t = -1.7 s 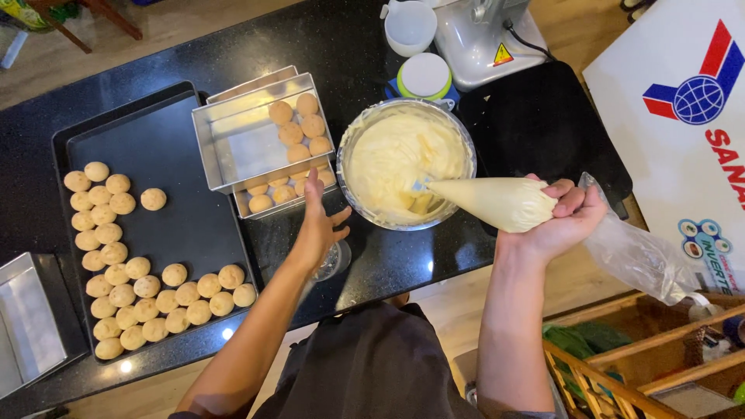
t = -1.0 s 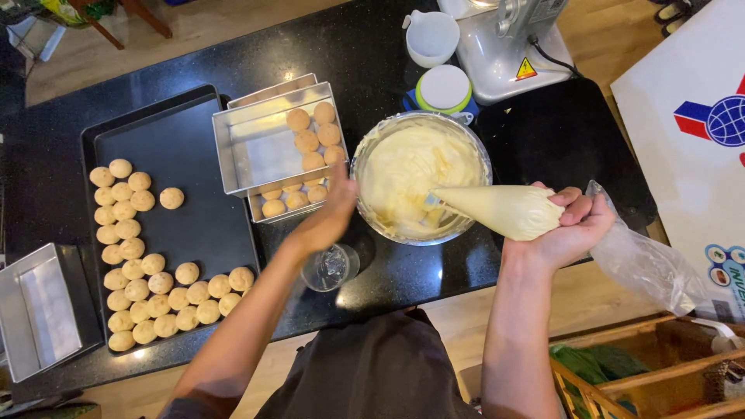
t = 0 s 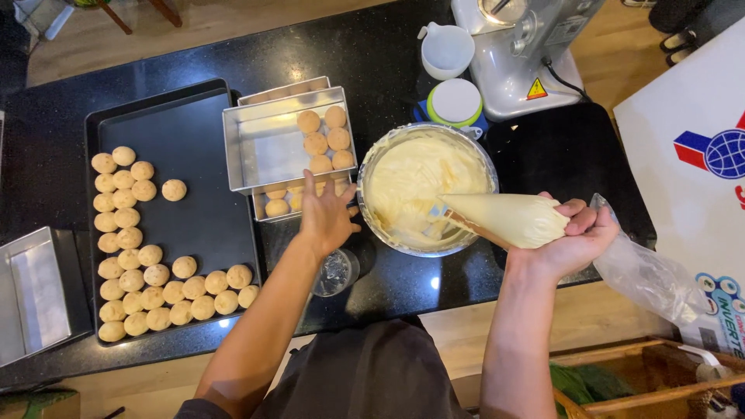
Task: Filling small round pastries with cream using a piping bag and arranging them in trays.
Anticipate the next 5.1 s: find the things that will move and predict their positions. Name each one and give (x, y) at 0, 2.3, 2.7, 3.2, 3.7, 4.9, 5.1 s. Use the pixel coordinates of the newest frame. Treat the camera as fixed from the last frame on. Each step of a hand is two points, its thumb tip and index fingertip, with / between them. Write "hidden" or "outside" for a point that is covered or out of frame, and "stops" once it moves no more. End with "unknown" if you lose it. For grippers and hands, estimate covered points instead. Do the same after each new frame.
cream-filled piping bag: (520, 220) (559, 193) (511, 190) (508, 186) (510, 196) (495, 186) (494, 187)
small round pastry: (142, 171) (148, 159) (219, 117) (392, 141) (405, 169) stops
left hand: (304, 172)/(332, 177) (155, 161)/(154, 159) (241, 133)/(240, 124) (389, 161)/(399, 142) (411, 192)/(409, 161) stops
right hand: (606, 211)/(579, 233) (636, 168)/(623, 184) (572, 173)/(561, 182) (589, 167)/(566, 196) (587, 163)/(570, 200) (563, 152)/(551, 185) (561, 153)/(548, 185)

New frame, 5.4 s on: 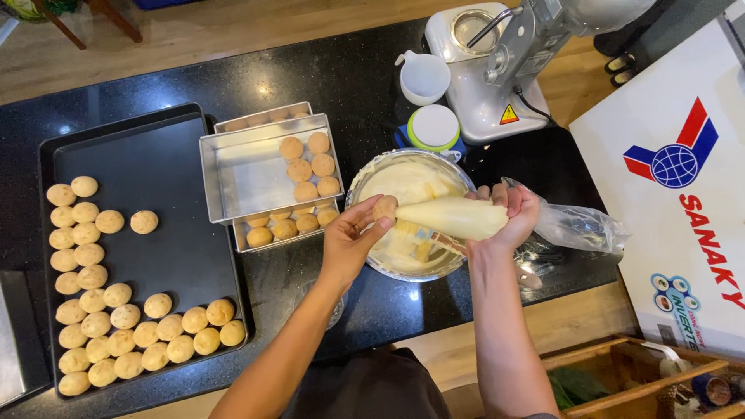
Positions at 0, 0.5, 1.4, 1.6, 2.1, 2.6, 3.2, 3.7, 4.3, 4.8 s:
cream-filled piping bag: (466, 218) (470, 221) (514, 250) (519, 253) (518, 245) (515, 241) (503, 219) (490, 204) (487, 197) (456, 195)
small round pastry: (384, 209) (386, 211) (412, 256) (417, 271) (268, 196) (276, 197) stops
small round pastry: (85, 212) (85, 212) (85, 212) (85, 212) (85, 212) (85, 212) (85, 212) (85, 212) (95, 193) (188, 159)
left hand: (389, 224)/(384, 197) (389, 227)/(383, 197) (415, 273)/(422, 221) (415, 289)/(431, 240) (283, 196)/(250, 175) (269, 164)/(254, 154) (183, 182)/(165, 171) (113, 239)/(88, 233) (100, 185)/(86, 179) (182, 165)/(172, 155)
right hand: (521, 188)/(513, 216) (526, 192)/(517, 220) (595, 236)/(570, 260) (600, 241)/(574, 266) (598, 230)/(575, 255) (589, 223)/(570, 249) (560, 216)/(546, 232) (518, 161)/(509, 173) (491, 134)/(482, 136) (501, 182)/(493, 181)

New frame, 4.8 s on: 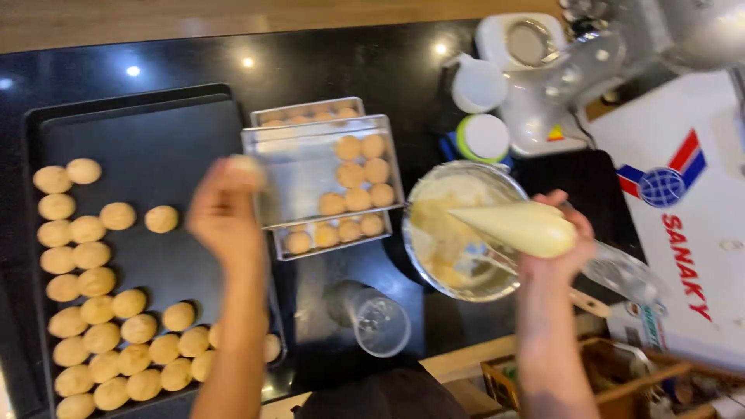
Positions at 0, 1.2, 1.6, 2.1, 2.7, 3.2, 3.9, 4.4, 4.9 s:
cream-filled piping bag: (526, 227) (551, 255) (548, 253) (540, 252) (537, 253) (543, 257) (593, 280) (573, 281) (564, 233)
small round pastry: (243, 173) (470, 242) (468, 241) (466, 240) (467, 242) (471, 249) (488, 303) (325, 190) (335, 199)
left hand: (242, 182)/(230, 170) (477, 262)/(462, 224) (476, 258)/(460, 224) (473, 256)/(457, 225) (472, 258)/(457, 225) (469, 255)/(460, 233) (481, 316)/(491, 289) (336, 199)/(320, 179) (197, 250)/(182, 242)
right hand: (577, 220)/(570, 219) (632, 225)/(613, 260) (628, 226)/(609, 258) (616, 225)/(597, 256) (613, 226)/(593, 257) (611, 233)/(598, 261) (683, 270)/(655, 294) (654, 271)/(632, 288) (578, 224)/(565, 233)

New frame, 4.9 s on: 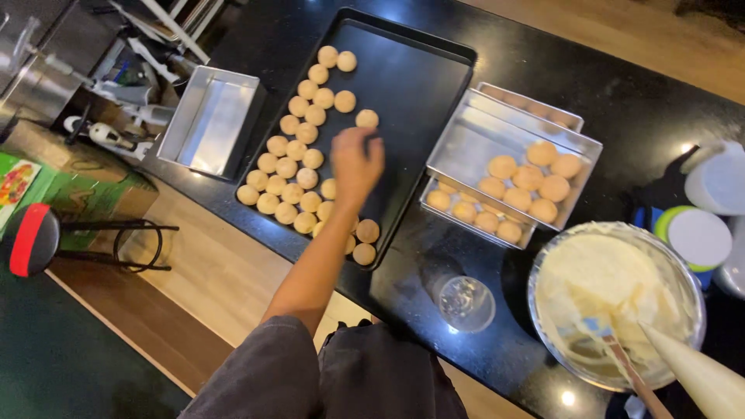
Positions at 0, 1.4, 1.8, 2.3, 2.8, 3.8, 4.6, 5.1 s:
cream-filled piping bag: (708, 379) (671, 342) (671, 350) (668, 346) (658, 339) (660, 349) (709, 415) (696, 414)
small round pastry: (312, 158) (574, 270) (574, 280) (576, 280) (573, 286) (575, 289) (571, 346) (494, 152)
left hand: (377, 144)/(372, 132) (560, 275)/(573, 249) (566, 292)/(576, 260) (573, 291)/(579, 260) (561, 286)/(569, 278) (571, 296)/(574, 280) (549, 349)/(584, 342) (496, 169)/(506, 123)
right hand: (737, 382)/(710, 380) outside outside outside outside outside/(742, 393) outside outside

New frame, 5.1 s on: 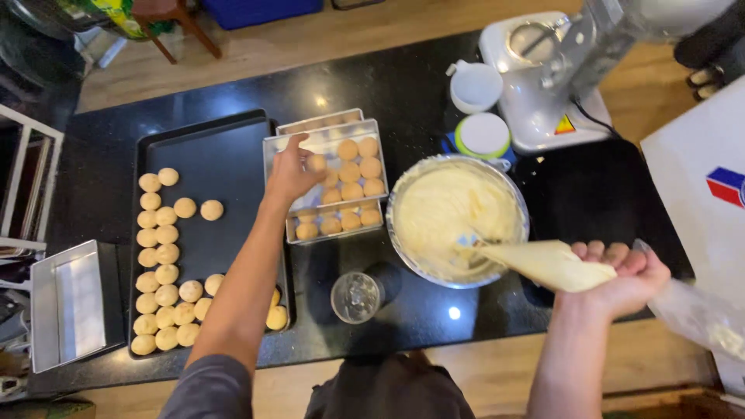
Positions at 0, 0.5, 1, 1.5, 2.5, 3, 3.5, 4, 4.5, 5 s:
cream-filled piping bag: (555, 264) (541, 257) (522, 252) (526, 250) (437, 168) (507, 215) (526, 226) (517, 282) (499, 236) (495, 235)
small round pastry: (315, 163) (322, 149) stops
small round pastry: (191, 291) (191, 291) (191, 291) (191, 291) (191, 291) (191, 291) (192, 280) (194, 270) (388, 209) (409, 220)
left hand: (328, 174)/(312, 137) (316, 162)/(296, 134) (357, 198)/(362, 179) (398, 205)/(380, 175) (442, 140)/(464, 120) (283, 197)/(274, 183) (187, 292)/(182, 285) (195, 269)/(188, 263) (376, 216)/(376, 188) (404, 234)/(408, 199)
right hand: (652, 251)/(627, 275) (636, 240)/(611, 267) (620, 232)/(593, 259) (633, 229)/(597, 254) (429, 196)/(454, 173) (540, 185)/(524, 193) (593, 204)/(547, 200) (585, 280)/(526, 270) (588, 231)/(546, 241) (585, 216)/(540, 242)

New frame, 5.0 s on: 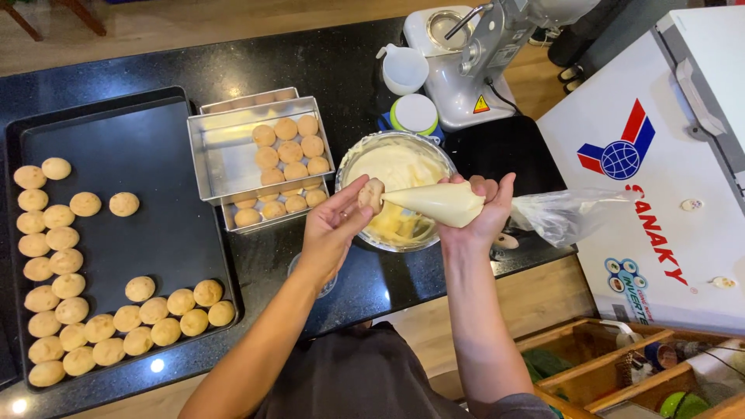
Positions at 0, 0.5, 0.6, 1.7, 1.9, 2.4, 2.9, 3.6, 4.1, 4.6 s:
cream-filled piping bag: (447, 203) (447, 205) (447, 205) (444, 199) (444, 199) (447, 201) (490, 205) (478, 207) hidden hidden
small round pastry: (370, 196) (377, 201) (378, 201) (383, 199) (382, 198) (385, 200) (401, 238) (247, 188) (243, 183) (243, 183)
small round pastry: (69, 285) (69, 285) (69, 285) (69, 285) (69, 285) (69, 285) (69, 285) (69, 285) (69, 285) (55, 279)
left hand: (368, 209)/(367, 176) (379, 215)/(375, 182) (379, 215)/(375, 183) (386, 216)/(379, 183) (386, 213)/(378, 184) (390, 210)/(386, 187) (395, 251)/(407, 235) (255, 186)/(242, 176) (108, 211)/(100, 209) (78, 255)/(58, 256)
right hand: (516, 179)/(486, 203) (509, 171)/(488, 202) (508, 172)/(488, 202) (495, 172)/(483, 197) (495, 172)/(483, 197) (506, 171)/(490, 195) (559, 186)/(536, 211) (533, 185)/(515, 197) unknown

